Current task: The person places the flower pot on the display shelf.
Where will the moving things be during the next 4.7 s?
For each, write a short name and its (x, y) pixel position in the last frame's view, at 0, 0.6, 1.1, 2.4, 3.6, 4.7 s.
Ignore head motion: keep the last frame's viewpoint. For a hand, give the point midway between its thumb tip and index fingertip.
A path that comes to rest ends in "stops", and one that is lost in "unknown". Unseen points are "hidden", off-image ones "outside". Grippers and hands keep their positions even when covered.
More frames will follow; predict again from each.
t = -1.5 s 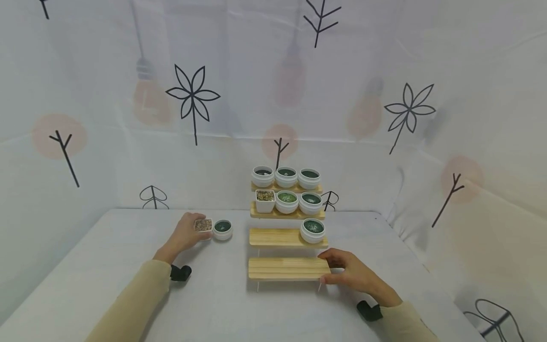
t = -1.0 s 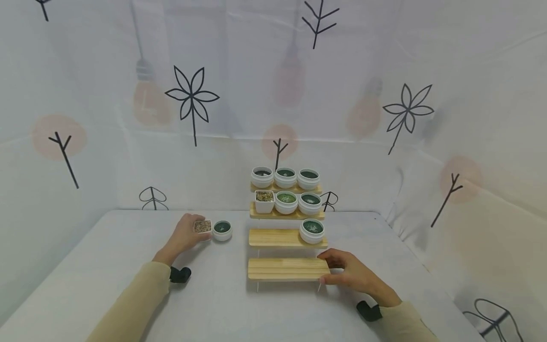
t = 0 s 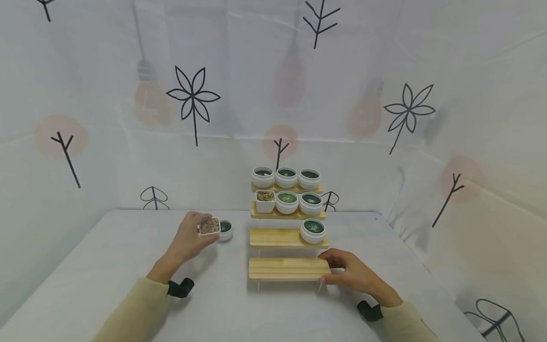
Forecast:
square white flower pot with pebbles: (209, 229) (231, 232) (249, 230) (290, 230) stops
left hand: (222, 227) (245, 233) (263, 230) (303, 230) (301, 231) (270, 230)

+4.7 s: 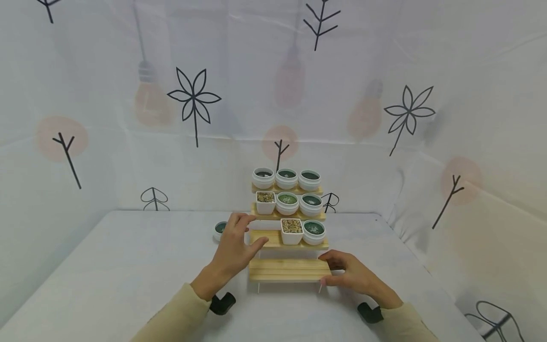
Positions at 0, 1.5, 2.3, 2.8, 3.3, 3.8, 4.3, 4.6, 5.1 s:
round white flower pot with green succulent: (220, 231) (220, 231) (224, 229) (224, 230) (226, 233) (229, 233) (234, 230) (235, 228) (245, 229)
left hand: (270, 231) (237, 226) (234, 230) (235, 230) (237, 233) (240, 233) (246, 230) (247, 228) (257, 229)

